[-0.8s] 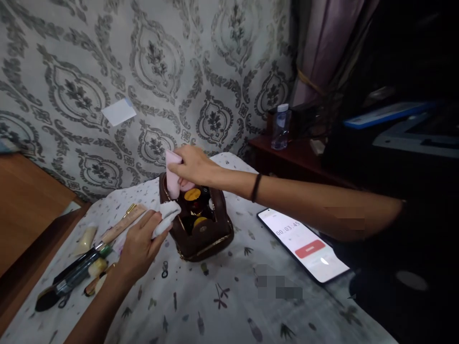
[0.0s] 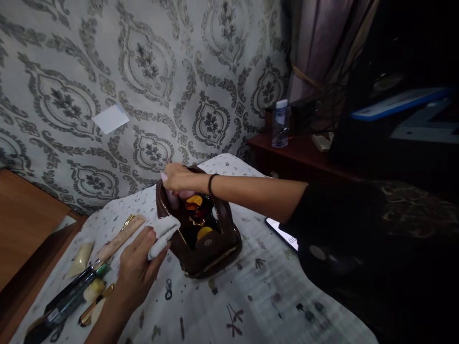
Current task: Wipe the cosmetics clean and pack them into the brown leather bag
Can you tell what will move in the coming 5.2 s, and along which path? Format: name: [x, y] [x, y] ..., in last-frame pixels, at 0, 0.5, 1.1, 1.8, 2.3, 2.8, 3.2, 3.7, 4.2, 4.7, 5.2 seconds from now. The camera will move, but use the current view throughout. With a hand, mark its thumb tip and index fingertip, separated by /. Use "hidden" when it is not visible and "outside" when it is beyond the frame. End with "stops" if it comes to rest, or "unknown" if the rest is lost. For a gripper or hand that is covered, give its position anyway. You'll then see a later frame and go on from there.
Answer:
white wipe: [163, 234] [164, 234] [165, 235] [154, 250] [132, 300] [102, 323] [29, 326] [59, 324] [94, 322] [114, 307] [118, 321]
small amber jar with black lid: [38, 331] [38, 331] [38, 331] [38, 331] [38, 331] [38, 331] [67, 323] [104, 313] [142, 303] [149, 274] [153, 291]
left hand: [166, 242]/[165, 246] [166, 242]/[166, 245] [166, 243]/[166, 246] [154, 260]/[158, 256] [131, 309]/[137, 291] [103, 327]/[116, 309] [16, 330]/[36, 326] [32, 337]/[38, 314] [87, 315]/[106, 312] [109, 283]/[121, 293] [120, 290]/[127, 301]
right hand: [170, 188]/[168, 190] [172, 192]/[167, 184] [174, 190]/[173, 186] [117, 221]/[125, 229] unknown

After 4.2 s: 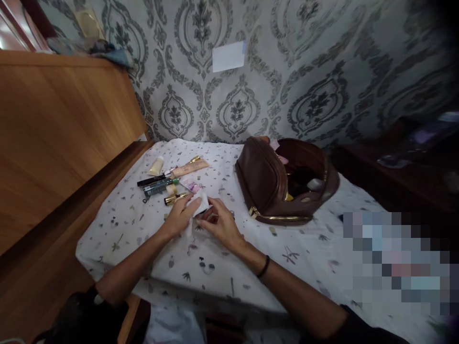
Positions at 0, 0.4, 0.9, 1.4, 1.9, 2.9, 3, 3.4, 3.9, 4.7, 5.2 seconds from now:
white wipe: [199, 204] [202, 205] [206, 214] [200, 214] [208, 216] [197, 209] [197, 209] [205, 203] [209, 199] [208, 198] [208, 207]
small amber jar with black lid: [209, 215] [213, 202] [214, 213] [212, 205] [220, 207] [213, 202] [213, 203] [215, 200] [215, 203] [217, 196] [217, 198]
left hand: [201, 198]/[202, 205] [205, 189]/[205, 200] [213, 198]/[210, 207] [211, 197]/[209, 197] [216, 204]/[217, 197] [208, 194]/[207, 197] [207, 194]/[206, 193] [210, 198]/[213, 194] [209, 202]/[216, 193] [211, 202]/[214, 190] [210, 202]/[209, 194]
right hand: [197, 220]/[200, 198] [208, 209]/[212, 195] [214, 217]/[208, 203] [206, 210]/[214, 201] [213, 211]/[219, 204] [218, 206]/[209, 189] [217, 206]/[208, 192] [218, 194]/[210, 201] [215, 202]/[212, 203] [220, 199]/[222, 194] [214, 205]/[219, 192]

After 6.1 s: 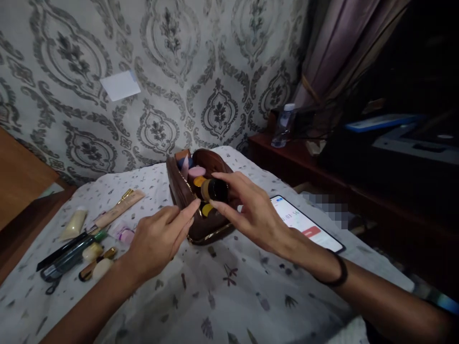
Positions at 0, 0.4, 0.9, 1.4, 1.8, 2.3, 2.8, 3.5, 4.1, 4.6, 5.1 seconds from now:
white wipe: hidden hidden hidden hidden hidden hidden hidden hidden [184, 225] [138, 246] [64, 280]
small amber jar with black lid: [214, 190] [228, 199] [204, 194] hidden hidden hidden hidden hidden hidden hidden hidden
left hand: [188, 221]/[197, 203] [183, 219]/[197, 201] [185, 217]/[198, 199] [185, 218]/[197, 199] [186, 218]/[197, 200] [186, 218]/[196, 201] [186, 217]/[198, 200] [188, 220]/[198, 201] [182, 226]/[188, 207] unknown
right hand: [214, 202]/[210, 178] [228, 211]/[223, 186] [208, 203]/[201, 195] [203, 200]/[194, 200] [206, 201]/[202, 204] [204, 201]/[201, 205] [214, 185]/[214, 197] [201, 203]/[196, 205] [199, 208]/[199, 204] [174, 187]/[173, 186] [127, 281]/[124, 285]

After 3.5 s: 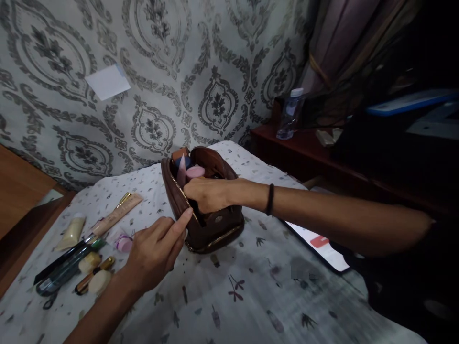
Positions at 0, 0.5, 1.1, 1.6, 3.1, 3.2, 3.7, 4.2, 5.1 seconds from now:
white wipe: hidden [178, 240] [120, 273] [20, 331] hidden [91, 306] [118, 293] [72, 325] hidden
clear bottle with green cap: [66, 269] [66, 269] [66, 269] [66, 269] [127, 286] [128, 289] [138, 279] [122, 286] [131, 282]
left hand: [183, 232]/[193, 210] [176, 241]/[182, 218] unknown
right hand: [199, 210]/[193, 211] [197, 215]/[197, 211] [162, 199]/[162, 196] [117, 306]/[114, 309] [131, 302]/[140, 273] [133, 302]/[140, 272] [135, 310]/[145, 280] [127, 304]/[140, 280] [126, 321]/[134, 285]

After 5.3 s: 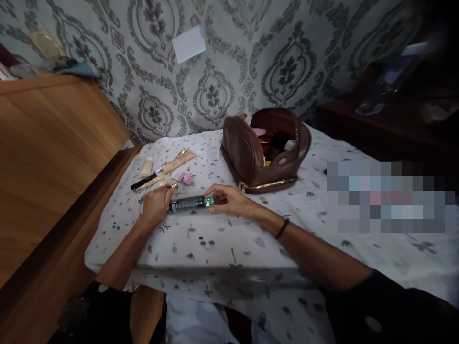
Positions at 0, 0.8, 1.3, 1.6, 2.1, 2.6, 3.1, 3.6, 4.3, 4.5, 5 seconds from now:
clear bottle with green cap: [191, 204] [194, 202] [193, 199] [182, 200] [195, 198] [198, 198] [197, 195] [195, 194] [196, 191] [196, 190] [200, 189]
left hand: [171, 187]/[170, 199] [175, 194]/[182, 187] [172, 186]/[180, 181] [202, 191]/[211, 184] [178, 185]/[187, 184] [183, 178]/[192, 175] [179, 182]/[185, 184] [200, 184]/[207, 182] [179, 178]/[183, 177] [206, 178]/[210, 180] [183, 178]/[186, 182]
right hand: [207, 211]/[205, 198] [205, 208]/[211, 204] [205, 207]/[208, 200] [207, 207]/[211, 202] [206, 205]/[208, 199] [208, 204]/[208, 198] [209, 202]/[204, 193] [208, 196]/[208, 197] [209, 196]/[208, 189] [211, 194]/[212, 192] [214, 188]/[214, 189]

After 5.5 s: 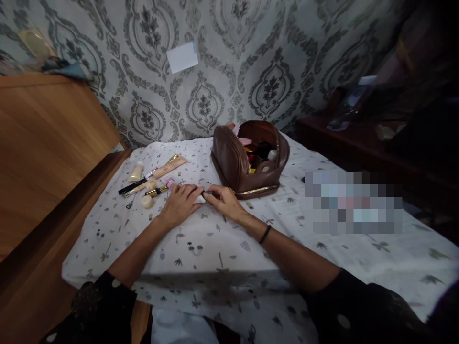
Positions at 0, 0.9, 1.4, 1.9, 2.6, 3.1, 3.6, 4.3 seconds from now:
white wipe: [199, 198] [177, 208] [173, 252] [186, 278] [250, 154] [241, 160] stops
clear bottle with green cap: [193, 194] [198, 192] [189, 219] [218, 269] [380, 130] [260, 120] [237, 142] [241, 142]
left hand: [202, 203]/[203, 189] [184, 201]/[184, 204] [174, 227]/[181, 237] [194, 258]/[191, 271] [254, 152]/[256, 146] [240, 157]/[250, 148] [239, 159]/[248, 150] [243, 158]/[249, 148]
right hand: [203, 194]/[207, 200] [190, 197]/[187, 198] [170, 236]/[181, 225] [208, 274]/[211, 256] [359, 136]/[357, 123] [254, 122]/[258, 109] [239, 149]/[235, 144] [241, 148]/[239, 147]

